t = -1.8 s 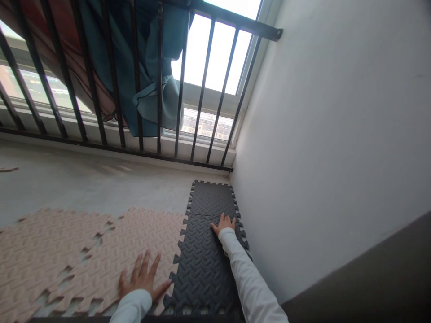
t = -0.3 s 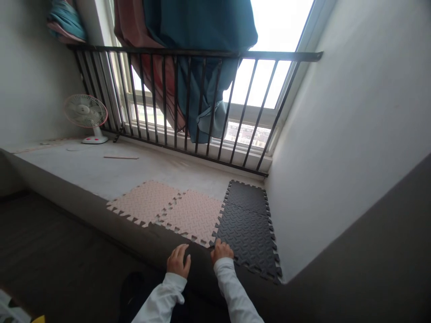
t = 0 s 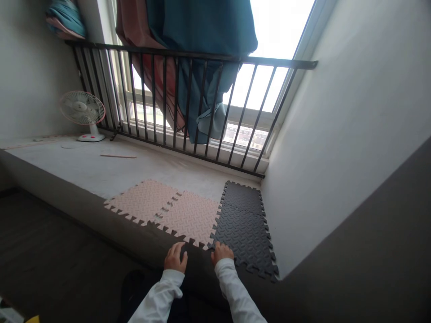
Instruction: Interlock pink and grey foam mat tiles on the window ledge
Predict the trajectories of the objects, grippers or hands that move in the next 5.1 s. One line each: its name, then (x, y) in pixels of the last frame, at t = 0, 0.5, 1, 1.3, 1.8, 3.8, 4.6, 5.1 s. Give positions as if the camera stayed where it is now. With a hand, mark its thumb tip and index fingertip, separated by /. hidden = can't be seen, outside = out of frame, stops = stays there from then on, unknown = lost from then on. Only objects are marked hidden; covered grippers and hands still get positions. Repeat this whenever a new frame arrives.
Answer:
pink foam mat tile: (141, 200) (141, 201) (158, 190) (167, 184) (202, 187) (206, 187) stops
left hand: (182, 250)/(185, 243) (147, 228)/(146, 224) unknown
right hand: (215, 253)/(217, 247) (248, 241)/(252, 229) (249, 226)/(253, 213) (249, 229)/(250, 216) (249, 230)/(250, 214) (249, 229)/(248, 214) (248, 228)/(248, 216) (226, 195)/(228, 189)

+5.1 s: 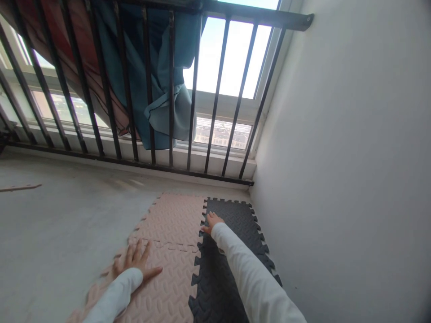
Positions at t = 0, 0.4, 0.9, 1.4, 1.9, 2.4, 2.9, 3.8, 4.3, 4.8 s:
right hand: (205, 229)/(208, 215) (205, 213)/(201, 211) (205, 217)/(202, 212) (195, 210)/(202, 204) (200, 209)/(208, 198) (200, 228)/(207, 202) (198, 240)/(201, 208) (192, 247)/(200, 223) (194, 218)/(201, 213) (197, 206)/(202, 204)

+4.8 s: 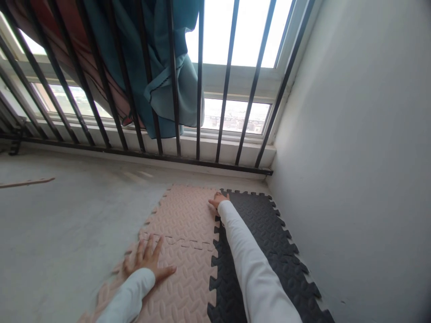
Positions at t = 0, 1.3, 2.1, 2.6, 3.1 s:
pink foam mat tile: (165, 284) (165, 284) (165, 284) (165, 284) (150, 297)
left hand: (170, 264)/(159, 239) outside outside outside outside
right hand: (209, 198)/(215, 195) outside outside outside outside

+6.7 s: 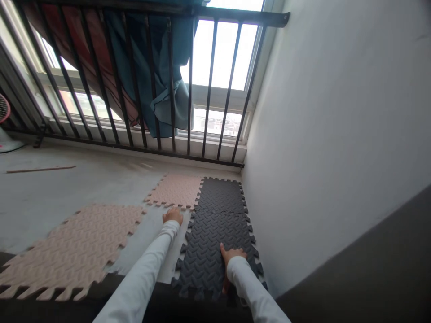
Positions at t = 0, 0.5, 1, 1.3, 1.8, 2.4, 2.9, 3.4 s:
pink foam mat tile: (175, 191) (175, 190) (167, 164) (115, 167) (70, 244) (121, 218) stops
left hand: (181, 214)/(180, 211) (188, 205)/(184, 202) (157, 158)/(153, 158) (105, 178)/(98, 175) (63, 290)/(66, 284) (169, 217)/(172, 212) (193, 207)/(198, 208) (197, 198)/(200, 201)

